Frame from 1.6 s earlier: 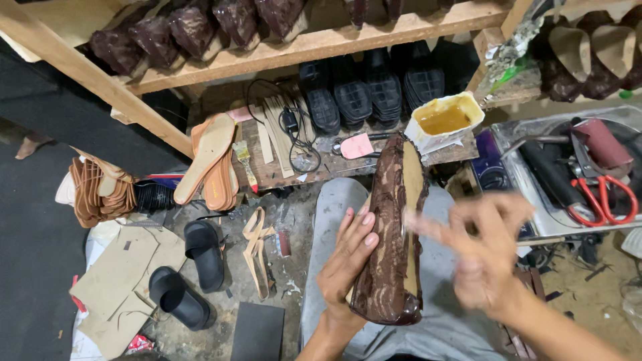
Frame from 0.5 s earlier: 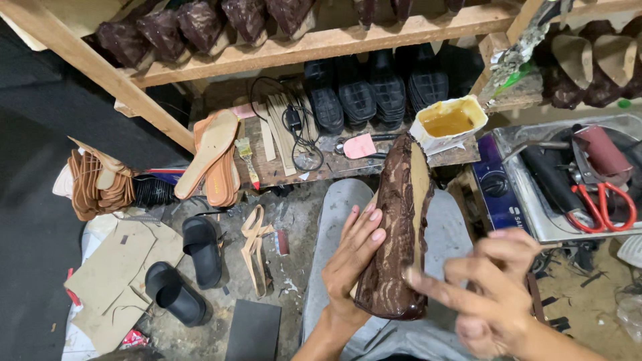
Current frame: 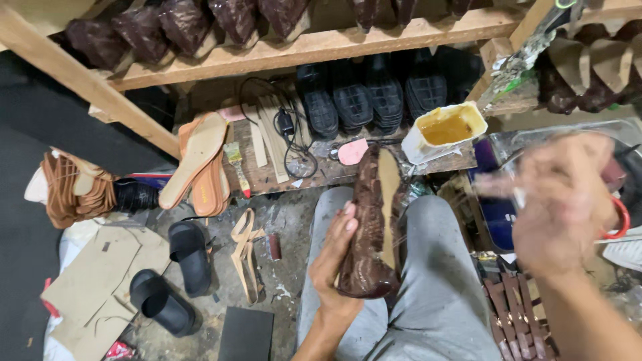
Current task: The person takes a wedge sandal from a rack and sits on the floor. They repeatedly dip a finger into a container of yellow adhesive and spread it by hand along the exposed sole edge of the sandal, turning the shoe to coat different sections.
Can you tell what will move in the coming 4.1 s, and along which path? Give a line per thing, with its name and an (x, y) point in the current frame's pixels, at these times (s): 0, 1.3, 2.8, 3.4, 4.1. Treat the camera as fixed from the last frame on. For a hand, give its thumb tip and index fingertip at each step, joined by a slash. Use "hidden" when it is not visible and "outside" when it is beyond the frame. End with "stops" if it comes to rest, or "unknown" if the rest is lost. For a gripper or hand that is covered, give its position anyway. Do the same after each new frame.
brown patterned wedge sandal: (374, 226) (393, 238) (393, 253) (396, 257) (399, 275)
left hand: (372, 249)/(354, 217) (389, 265)/(379, 234) (389, 274)/(380, 234) (396, 282)/(382, 235) (397, 298)/(395, 239)
right hand: (547, 201)/(484, 187) (473, 304)/(414, 248) (482, 320)/(415, 268) (465, 328)/(410, 272) (465, 333)/(413, 271)

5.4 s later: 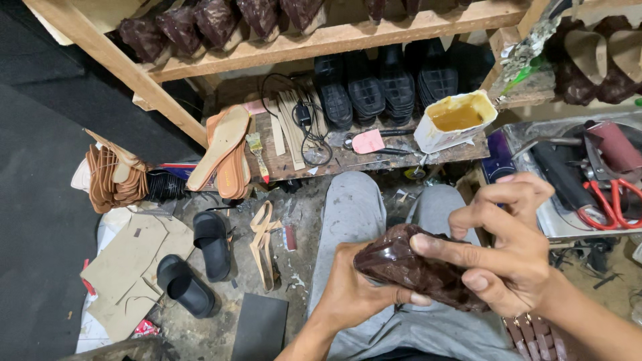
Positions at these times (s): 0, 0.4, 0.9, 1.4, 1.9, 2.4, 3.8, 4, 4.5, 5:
brown patterned wedge sandal: (417, 267) (422, 269) (422, 265) (391, 264) (395, 256) (390, 260) (394, 265) stops
left hand: (421, 300)/(414, 258) (419, 298)/(414, 261) (393, 266)/(390, 232) (349, 223)/(380, 211) (362, 231)/(377, 199) (360, 231)/(371, 201) (362, 229)/(376, 215) stops
right hand: (464, 278)/(422, 236) (449, 284)/(419, 240) (514, 213)/(460, 201) (444, 124)/(469, 126) (433, 235)/(416, 182) (417, 246)/(405, 198) (416, 245)/(404, 205) (414, 239)/(403, 203) (418, 244)/(405, 214) (428, 246)/(409, 218)

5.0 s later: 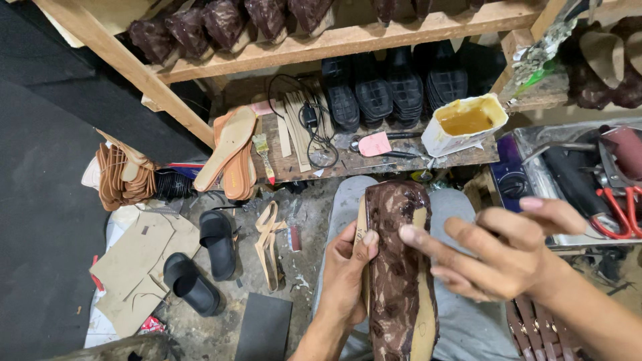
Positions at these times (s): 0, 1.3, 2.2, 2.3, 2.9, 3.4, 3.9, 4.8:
brown patterned wedge sandal: (399, 273) (389, 272) (392, 271) (388, 268) (371, 260) (374, 264) (373, 266) (384, 263)
left hand: (374, 234)/(383, 220) (376, 246)/(370, 219) (349, 241)/(384, 203) (345, 241)/(381, 203) (334, 251)/(372, 208) (338, 255)/(377, 216) (337, 250)/(375, 216) (351, 229)/(367, 213)
right hand: (437, 254)/(418, 225) (454, 239)/(431, 211) (427, 247)/(414, 212) (424, 253)/(412, 220) (453, 287)/(429, 254) (421, 293)/(405, 265) (418, 287)/(405, 257) (481, 106)/(478, 106)

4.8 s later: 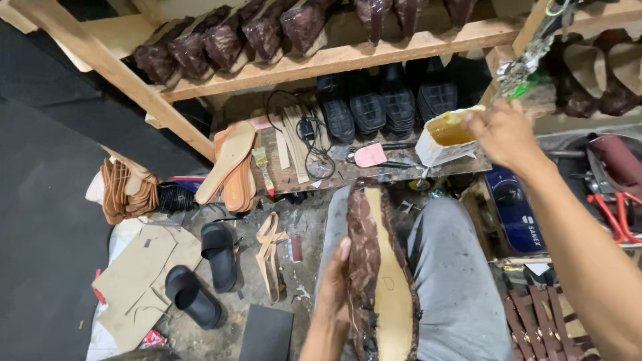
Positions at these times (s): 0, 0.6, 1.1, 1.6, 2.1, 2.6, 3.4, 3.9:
brown patterned wedge sandal: (381, 272) (369, 273) (370, 277) (371, 280) (371, 277) stops
left hand: (348, 239)/(364, 222) (338, 247)/(346, 210) (337, 255)/(348, 215) (340, 255)/(349, 214) (334, 250)/(355, 221) (333, 254)/(348, 228) (335, 262)/(345, 218) (340, 262)/(347, 217)
right hand: (471, 117)/(469, 117) (460, 220)/(414, 199) (409, 262)/(390, 216) (415, 272)/(391, 236) (414, 271)/(396, 242) (446, 132)/(469, 132) (420, 262)/(397, 208) (421, 272)/(393, 229)

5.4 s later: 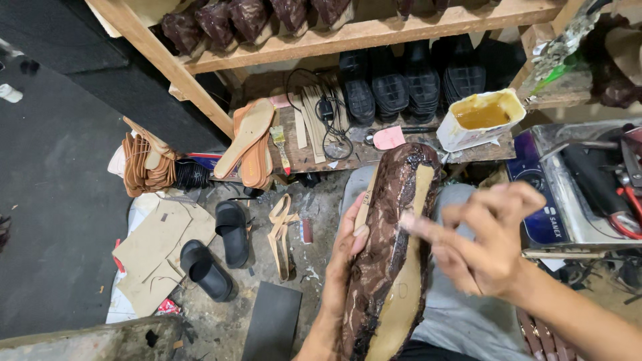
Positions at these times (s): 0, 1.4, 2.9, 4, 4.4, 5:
brown patterned wedge sandal: (391, 253) (397, 239) (397, 236) (396, 246) (397, 251) (399, 252)
left hand: (360, 231)/(368, 191) (370, 223)/(373, 189) (368, 216)/(369, 185) (368, 229)/(378, 190) (366, 233)/(379, 195) (374, 243)/(380, 198)
right hand: (424, 260)/(404, 231) (438, 261)/(414, 211) (422, 289)/(404, 260) (435, 256)/(416, 225) (438, 260)/(415, 227) (454, 223)/(429, 188)

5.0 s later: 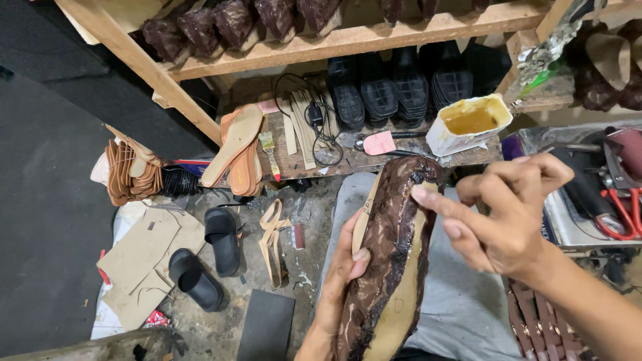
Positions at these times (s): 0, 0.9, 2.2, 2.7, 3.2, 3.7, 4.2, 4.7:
brown patterned wedge sandal: (390, 261) (390, 258) (385, 259) (384, 260) (371, 261) (370, 255) (349, 194) (352, 218)
left hand: (365, 253)/(370, 205) (360, 261)/(356, 206) (366, 277)/(351, 205) (350, 272)/(371, 201) (340, 251)/(388, 222) (337, 230)/(384, 220) (344, 211)/(325, 183) (334, 241)/(326, 217)
right hand: (444, 230)/(418, 196) (447, 211)/(433, 185) (442, 239)/(427, 206) (438, 244)/(423, 207) (448, 266)/(420, 232) (468, 258)/(450, 224) (499, 127)/(498, 110) (471, 127)/(482, 137)

